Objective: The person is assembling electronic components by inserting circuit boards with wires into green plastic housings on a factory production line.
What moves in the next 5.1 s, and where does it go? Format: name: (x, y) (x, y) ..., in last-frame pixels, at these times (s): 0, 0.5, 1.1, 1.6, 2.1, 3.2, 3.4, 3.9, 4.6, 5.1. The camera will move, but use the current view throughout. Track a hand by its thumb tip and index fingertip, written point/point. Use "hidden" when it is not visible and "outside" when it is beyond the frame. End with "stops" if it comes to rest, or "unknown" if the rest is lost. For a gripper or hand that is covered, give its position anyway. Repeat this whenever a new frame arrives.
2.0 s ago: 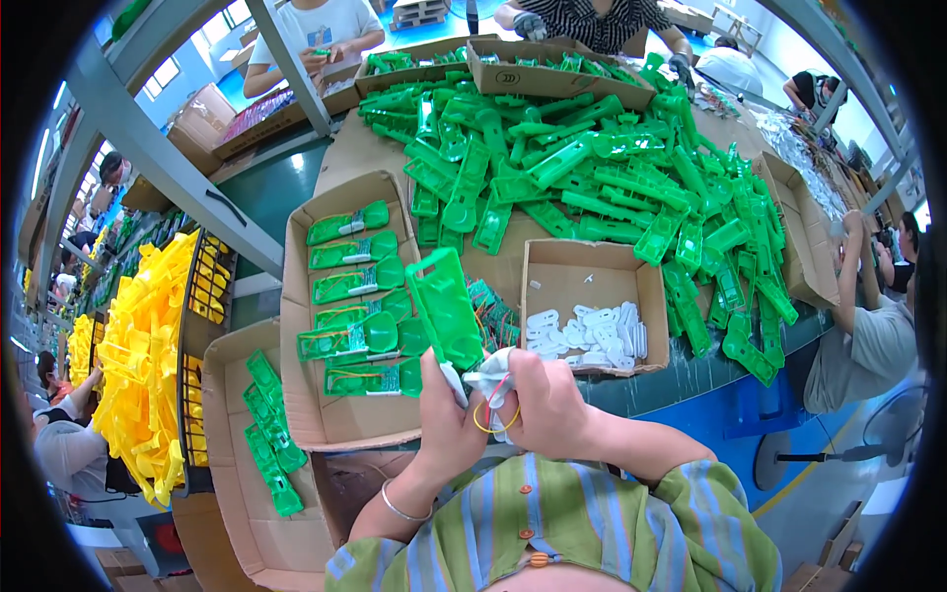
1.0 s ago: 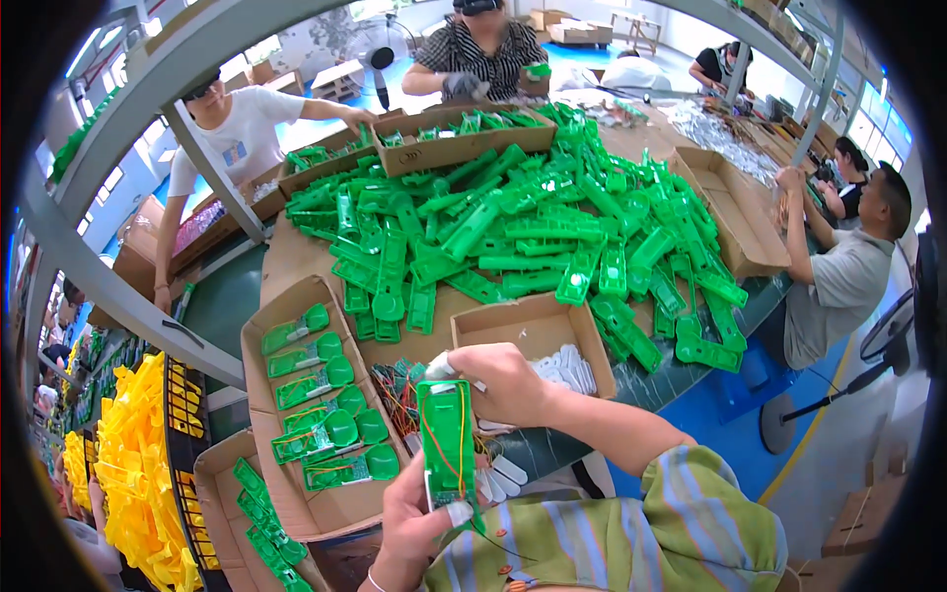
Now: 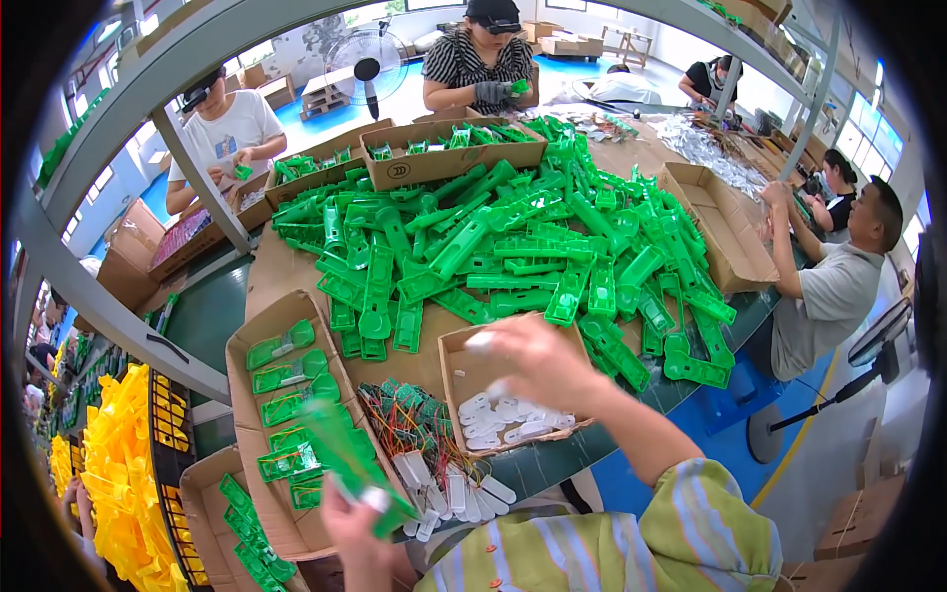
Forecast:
green plastic housing with wired circuit board: (352, 462) (320, 473) stops
green plastic housing: hidden (517, 299) (388, 416) (394, 420) (405, 428) (362, 405) (339, 421) (372, 436) (308, 440) (341, 433)
white plastic cover: hidden hidden hidden (453, 429) (433, 463) (425, 397) (401, 406) (402, 468) (341, 475) (362, 470)
circuit board with wires: hidden hidden hidden hidden hidden hidden hidden (435, 329) (398, 442) (406, 464)
left hand: (381, 502)/(353, 468) (323, 523)/(288, 499) (438, 464)/(389, 425) (426, 468)/(379, 426) (442, 479)/(387, 428) (401, 462)/(356, 418) (389, 474)/(340, 429) (404, 486)/(361, 444) (354, 482)/(342, 432) (372, 483)/(368, 437)
right hand: (505, 382)/(493, 343) (575, 299)/(563, 277) (495, 394)/(483, 383) (460, 428)/(453, 416) (436, 460)/(435, 449) (431, 374)/(421, 366) (424, 364)/(421, 362) (435, 288)/(425, 272) (414, 439)/(404, 417) (425, 458)/(422, 443)

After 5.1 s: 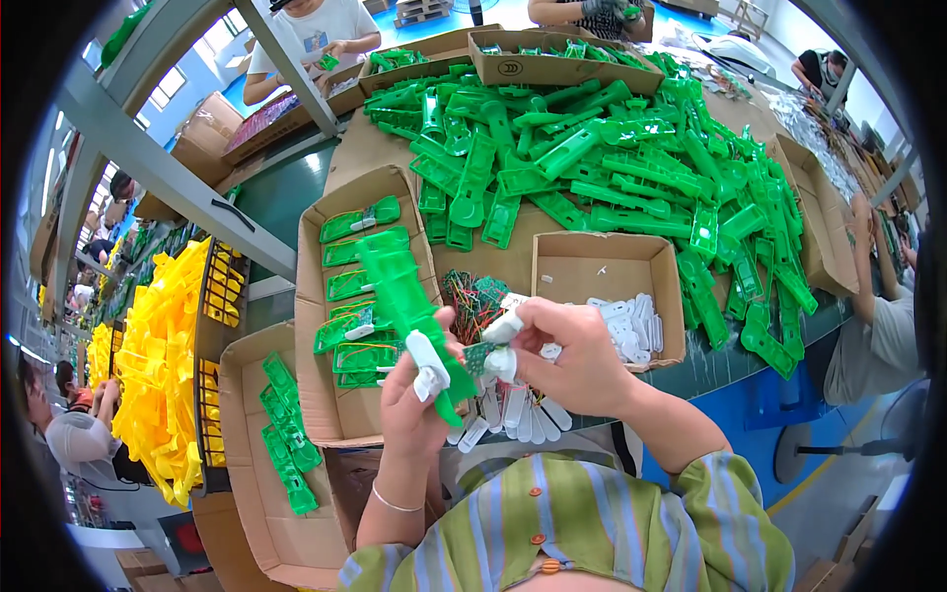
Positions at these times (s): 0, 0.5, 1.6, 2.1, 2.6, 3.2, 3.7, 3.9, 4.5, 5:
green plastic housing: (413, 315) (442, 320) (453, 317) (451, 310) (389, 318) (460, 307) (440, 325) (443, 326) (478, 340) (511, 361)
white plastic cover: (426, 360) (430, 366) (449, 371) (440, 369) (400, 384) (448, 368) (453, 393) (457, 395) (469, 403) (479, 410)
circuit board with wires: (479, 358) (467, 374) (471, 375) (481, 368) (447, 381) (477, 369) (477, 386) (481, 387) (493, 394) (503, 410)
left hand: (435, 376)/(440, 325) (428, 375)/(454, 343) (444, 384)/(458, 340) (477, 375)/(474, 334) (455, 387)/(448, 330) (497, 376)/(487, 336) (505, 389)/(476, 343) (510, 398)/(476, 340) (500, 407)/(471, 343) (514, 433)/(498, 354)
right hand: (503, 356)/(504, 338) (488, 374)/(492, 355) (499, 400)/(497, 378) (522, 378)/(517, 351) (506, 422)/(477, 370) (587, 304)/(588, 278) (496, 406)/(511, 376) (500, 409)/(512, 380) (537, 351)/(538, 317) (535, 308)/(528, 275)

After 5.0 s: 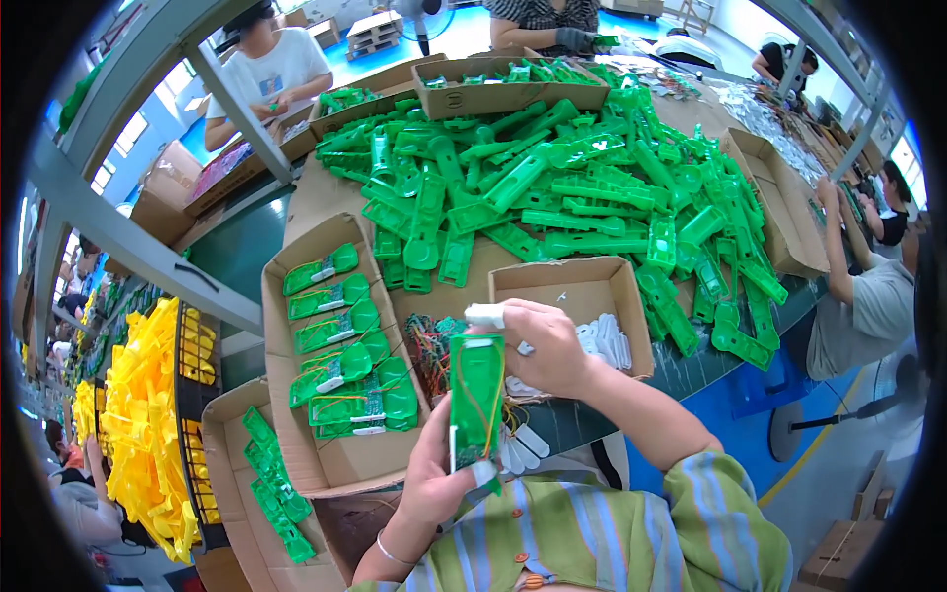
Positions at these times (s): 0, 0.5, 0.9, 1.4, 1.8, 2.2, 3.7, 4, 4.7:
green plastic housing: (476, 400) (461, 393) (459, 379) (361, 338) (345, 410) stops
green plastic housing: hidden hidden hidden hidden (578, 155) (462, 329) (413, 389) (427, 390) (437, 373)
white plastic cover: (453, 448) (434, 451) (435, 437) (342, 370) (367, 421) stops
circuit board with wires: (473, 450) (458, 450) (457, 435) (371, 366) (370, 403) stops
white plastic cover: hidden hidden hidden hidden hidden hidden (511, 394) (507, 416) (463, 417)
left hand: (488, 470)/(464, 394) (470, 462)/(450, 403) (475, 450)/(456, 383) (379, 378)/(366, 347) (365, 369)/(344, 333) (487, 374)/(471, 332) (467, 432)/(401, 371) (479, 438)/(411, 372) (463, 431)/(409, 366)
right hand: (493, 347)/(481, 318) (475, 363)/(459, 322) (472, 352)/(458, 313) (532, 243)/(524, 209) (605, 218)/(601, 194) (550, 354)/(532, 327) (507, 402)/(497, 380) (504, 420)/(505, 399) (476, 388)/(475, 369)

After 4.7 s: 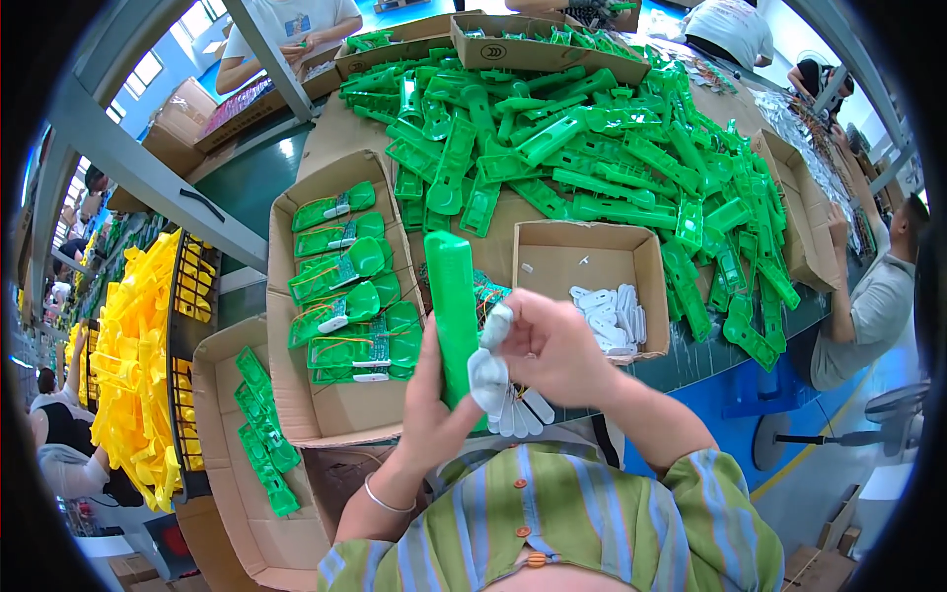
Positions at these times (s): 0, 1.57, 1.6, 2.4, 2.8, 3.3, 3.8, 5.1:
green plastic housing: (456, 321) (404, 297) (406, 295) (421, 285) (429, 284) (451, 303) (383, 276) (471, 327)
white plastic cover: (481, 370) (410, 346) (408, 346) (412, 347) (425, 346) (428, 374) (388, 336) (456, 391)
circuit board with wires: hidden (447, 354) (443, 356) (440, 356) (448, 359) (458, 368) (417, 337) (484, 385)
left hand: (477, 386)/(426, 312) (412, 350)/(423, 298) (409, 353)/(425, 303) (411, 355)/(431, 319) (437, 364)/(436, 321) (459, 372)/(454, 339) (421, 346)/(406, 294) (482, 392)/(455, 318)
right hand: (498, 341)/(501, 320) (483, 333)/(475, 320) (480, 336)/(472, 323) (468, 370)/(458, 346) (480, 376)/(470, 356) (486, 375)/(485, 343) (520, 401)/(496, 393) (507, 317)/(497, 272)

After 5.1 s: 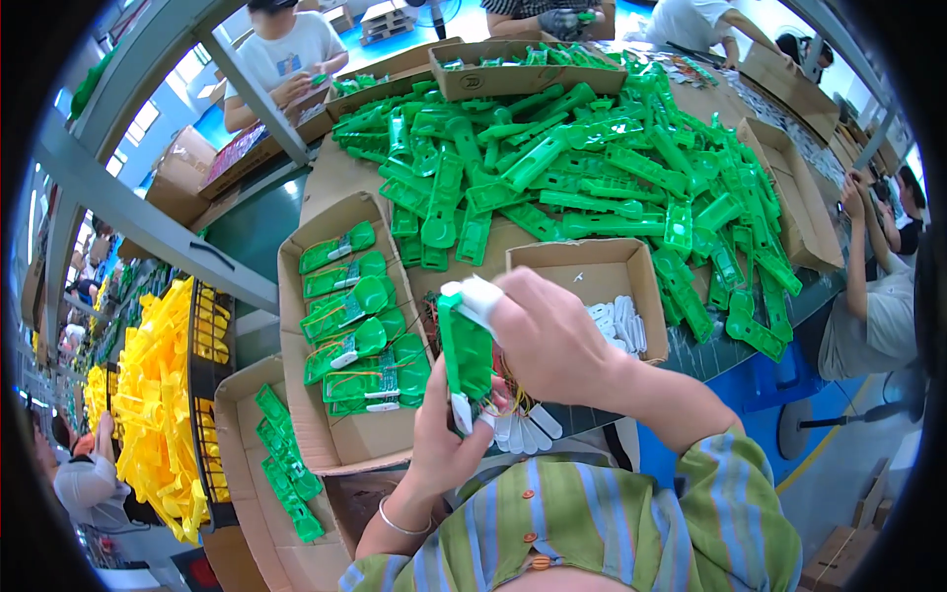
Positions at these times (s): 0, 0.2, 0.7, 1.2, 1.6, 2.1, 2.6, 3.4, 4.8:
green plastic housing: (466, 352) (484, 352) (487, 362) (355, 317) (339, 327) stops
green plastic housing: hidden hidden hidden hidden (503, 315) (466, 326) (473, 339) (370, 345) (370, 351)
white plastic cover: (460, 413) (460, 413) (449, 415) (339, 337) (355, 321) stops
white plastic cover: hidden hidden hidden hidden hidden hidden (500, 373) (391, 366) (395, 383)
left hand: (485, 412)/(454, 345) (482, 422)/(471, 356) (480, 429)/(475, 363) (345, 341)/(349, 326) (497, 369)/(451, 311) (497, 382)/(449, 324) (496, 392)/(449, 326) (395, 376)/(392, 340) (399, 391)/(388, 349)
right hand: (498, 341)/(481, 301) (523, 300)/(496, 259) (504, 346)/(478, 297) (606, 198)/(605, 173) (544, 283)/(543, 246) (605, 305)/(596, 302) (517, 370)/(512, 349) (466, 303)/(465, 293) (479, 273)/(477, 247)

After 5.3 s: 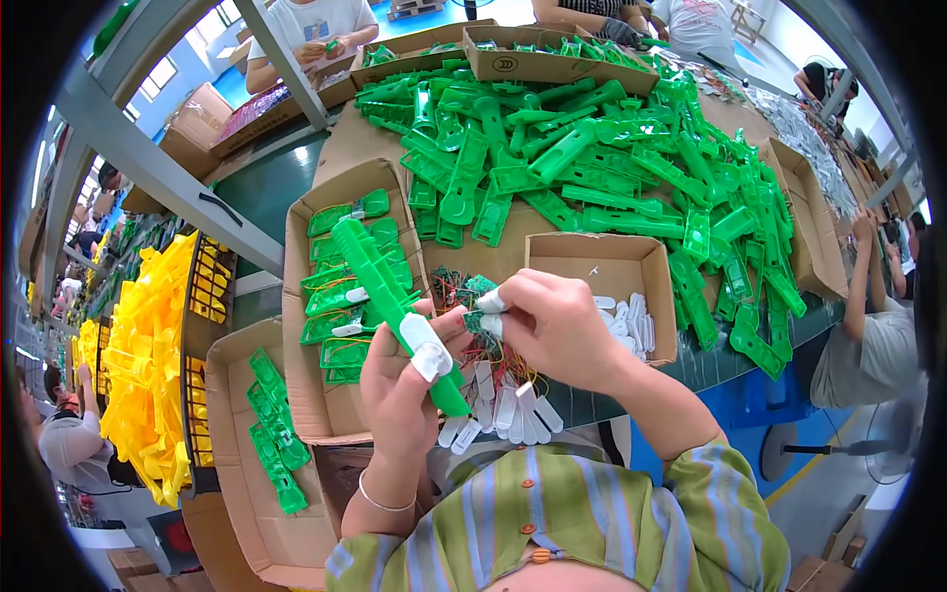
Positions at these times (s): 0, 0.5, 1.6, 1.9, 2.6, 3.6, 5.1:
green plastic housing: (397, 311) (432, 308) (443, 298) (455, 292) (426, 293) (442, 307) (498, 360)
white plastic cover: (425, 345) (427, 367) (441, 351) (450, 349) (413, 344) (451, 381) (462, 410)
circuit board with wires: (476, 320) (454, 371) (463, 360) (472, 354) (456, 355) (477, 372) (484, 419)
left hand: (424, 351)/(433, 303) (423, 365)/(440, 326) (430, 361)/(447, 323) (471, 362)/(466, 325) (447, 358)/(449, 311) (497, 387)/(468, 333) (499, 439)/(498, 345)
right hand: (503, 317)/(502, 305) (484, 363)/(485, 348) (489, 381)/(481, 361) (503, 373)/(497, 358) (520, 424)/(482, 381) (491, 395)/(503, 359) (528, 297)/(511, 271)

